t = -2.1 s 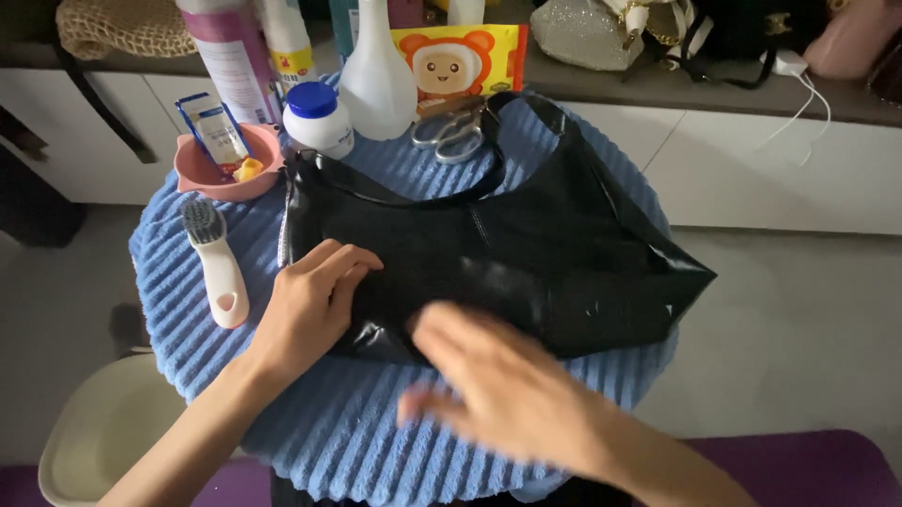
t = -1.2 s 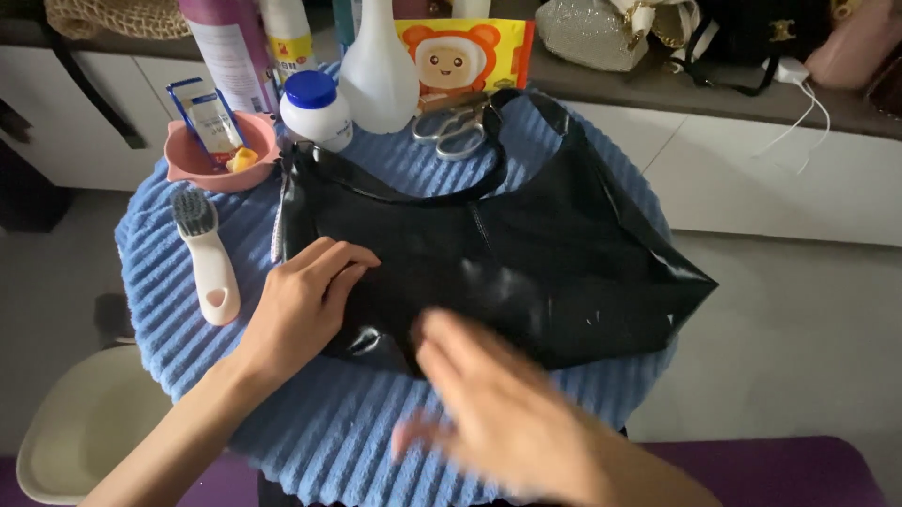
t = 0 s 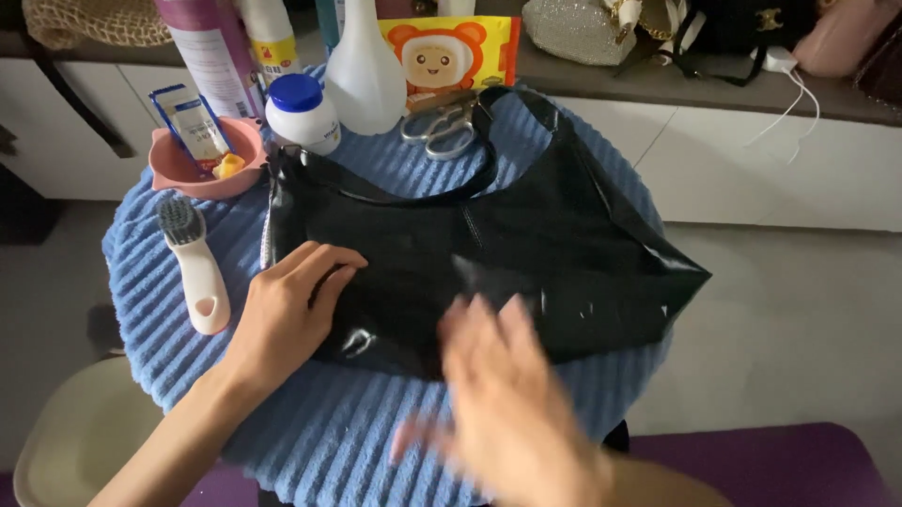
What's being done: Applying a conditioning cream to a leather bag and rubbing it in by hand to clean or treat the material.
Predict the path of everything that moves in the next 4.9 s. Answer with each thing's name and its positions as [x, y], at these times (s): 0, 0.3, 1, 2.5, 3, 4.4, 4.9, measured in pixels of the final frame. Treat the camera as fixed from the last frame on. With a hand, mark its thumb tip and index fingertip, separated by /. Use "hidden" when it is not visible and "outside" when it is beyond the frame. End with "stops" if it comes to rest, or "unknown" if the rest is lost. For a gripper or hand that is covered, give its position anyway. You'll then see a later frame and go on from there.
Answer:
right hand: [391, 437]/[443, 320] [412, 467]/[465, 337] [430, 472]/[453, 345] [385, 409]/[406, 312] [378, 380]/[385, 293] [360, 394]/[404, 297] [369, 389]/[395, 305]

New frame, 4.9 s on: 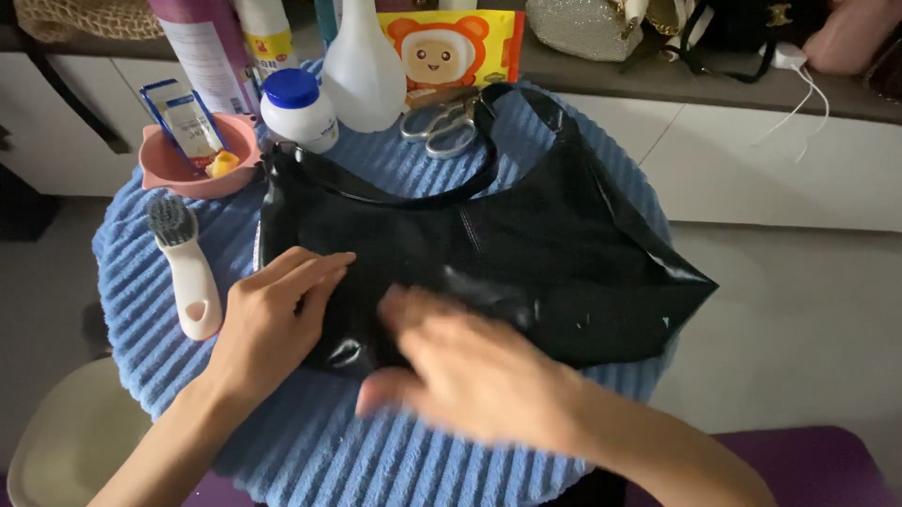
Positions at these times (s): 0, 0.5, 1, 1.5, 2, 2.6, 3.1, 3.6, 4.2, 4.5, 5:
left hand: [333, 275]/[355, 256] [333, 278]/[354, 259] [333, 276]/[354, 258] [331, 277]/[354, 259] [335, 274]/[351, 258] [337, 275]/[340, 257] [327, 270]/[332, 265] [327, 271]/[329, 255] [333, 274]/[334, 258] [332, 272]/[338, 260] [322, 265]/[327, 253]
right hand: [358, 404]/[388, 311] [358, 406]/[421, 319] [366, 385]/[414, 317] [353, 445]/[391, 330] [347, 381]/[365, 293] [353, 408]/[394, 341] [365, 390]/[346, 356] [349, 407]/[349, 312] [359, 430]/[412, 319] [380, 395]/[431, 284] [467, 494]/[475, 371]

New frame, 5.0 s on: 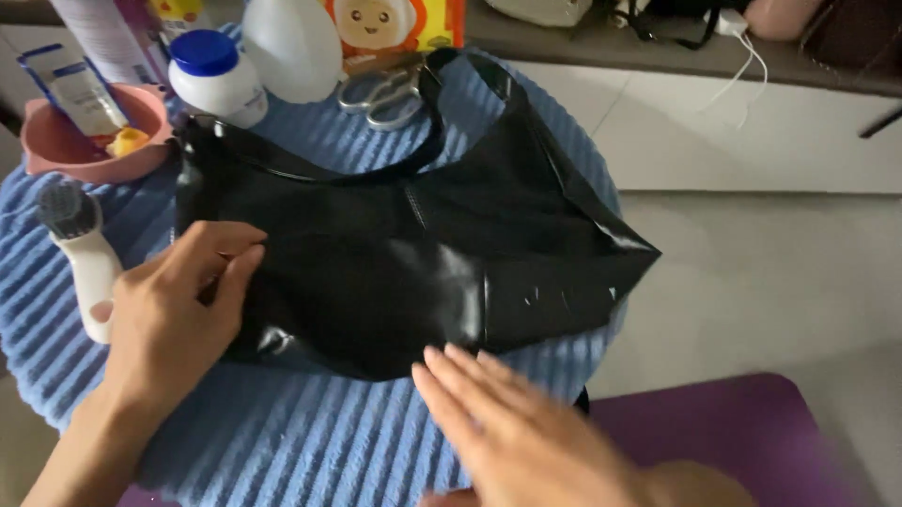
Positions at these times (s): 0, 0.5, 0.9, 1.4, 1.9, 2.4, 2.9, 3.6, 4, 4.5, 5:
black leather shoulder bag: [416, 261] [425, 258] [420, 254] [427, 248] [434, 272] [421, 268] [417, 267] [414, 252] [398, 247] [406, 252] [414, 267]
left hand: [249, 252]/[254, 239] [354, 262]/[351, 207] [479, 390]/[491, 232] [473, 358]/[477, 256] [490, 269]/[440, 276] [471, 244]/[459, 255] [447, 234]/[449, 236] [412, 208]/[415, 213] [388, 198]/[394, 198] [396, 217]/[401, 217] [493, 226]/[415, 227]
right hand: [416, 485]/[423, 356] [493, 414]/[485, 305] [513, 436]/[512, 315] [489, 400]/[512, 286] [551, 377]/[574, 275] [534, 302]/[549, 239] [512, 348]/[538, 270] [512, 296]/[568, 213] [474, 328]/[522, 240] [590, 238]/[620, 186] [576, 272]/[606, 226]

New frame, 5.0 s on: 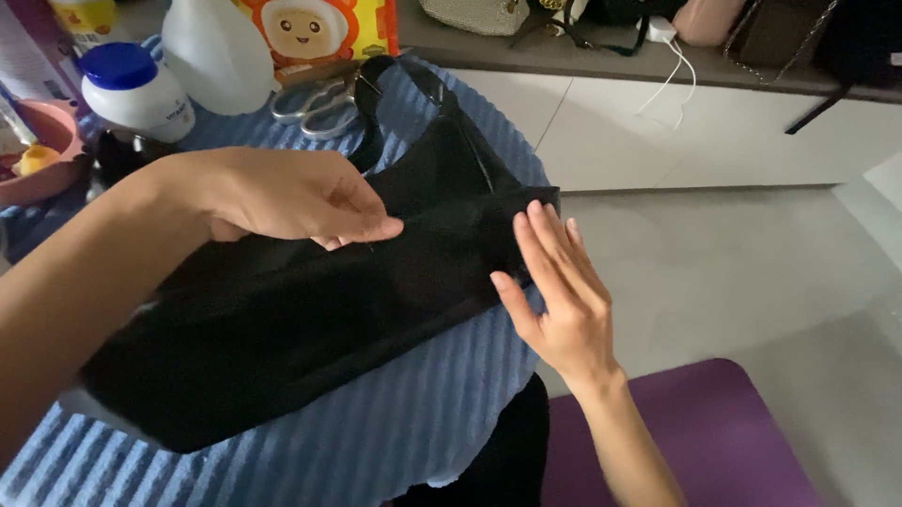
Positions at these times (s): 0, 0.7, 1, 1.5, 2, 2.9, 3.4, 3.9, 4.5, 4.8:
black leather shoulder bag: [327, 275] [332, 276] [330, 276] [327, 280] [326, 282] [323, 281] [314, 276] stops
left hand: [406, 229]/[323, 234] [402, 284]/[394, 287] [390, 284]/[408, 266] [395, 241]/[343, 247] [373, 237]/[370, 218] [349, 242]/[360, 216] [338, 240]/[341, 216] [341, 244]/[346, 217] [335, 254]/[336, 225] [331, 258]/[331, 236]
right hand: [496, 271]/[517, 225] [482, 278]/[495, 230] [458, 292]/[467, 243] [455, 298]/[458, 255] [430, 298]/[462, 214] [432, 310]/[445, 236] [477, 259]/[498, 185] [512, 190]/[504, 186] [440, 221]/[454, 177] [425, 241]/[420, 199]

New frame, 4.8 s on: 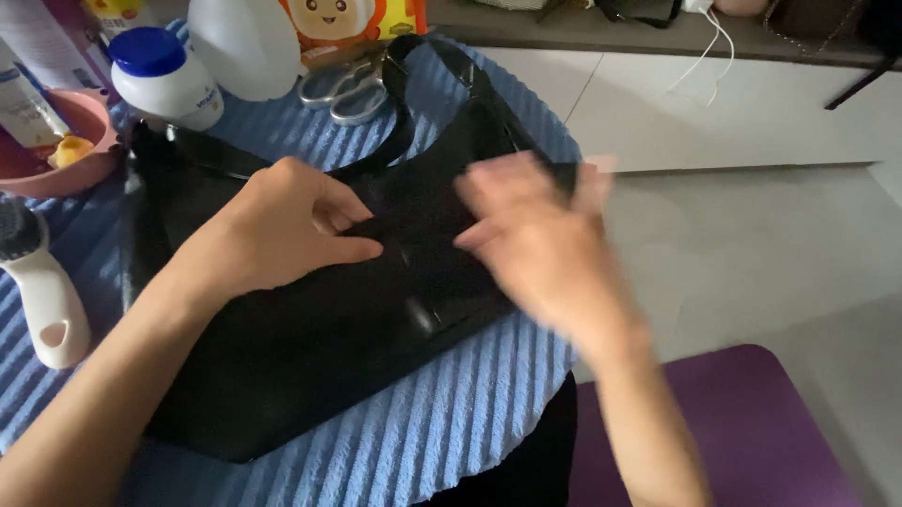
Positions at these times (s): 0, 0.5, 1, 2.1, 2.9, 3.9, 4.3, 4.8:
left hand: [375, 251]/[372, 228] [365, 246]/[367, 227] [364, 250]/[366, 221] [366, 245]/[371, 233] [353, 237]/[373, 242] [353, 239]/[370, 247] [356, 239]/[366, 259] [357, 242]/[364, 260]
right hand: [474, 233]/[467, 189] [532, 256]/[529, 188] [598, 275]/[598, 224] [471, 350]/[475, 253] [463, 275]/[471, 199] [412, 304]/[426, 215] [404, 303]/[417, 215] [375, 355]/[407, 258]

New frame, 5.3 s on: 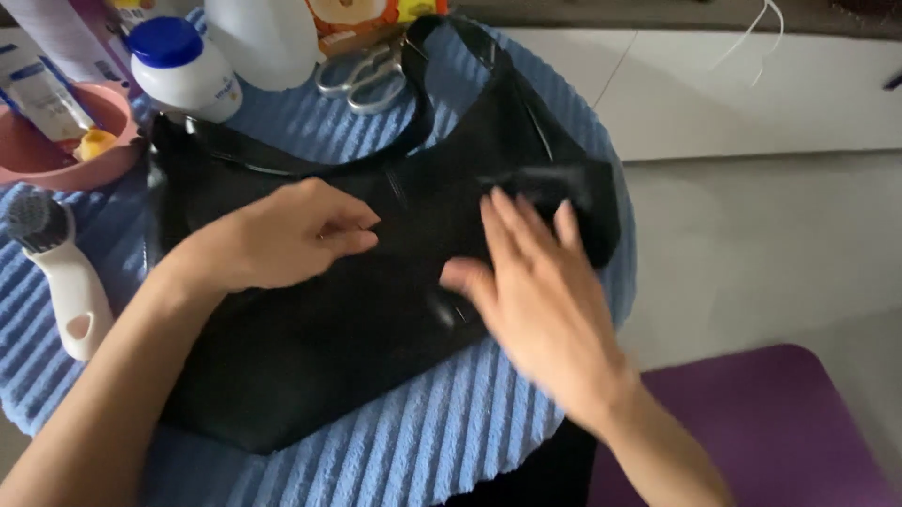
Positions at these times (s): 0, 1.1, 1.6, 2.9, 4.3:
right hand: [438, 286]/[471, 217] [421, 327]/[450, 232] [423, 298]/[494, 208] [442, 299]/[523, 213] [408, 324]/[442, 241]

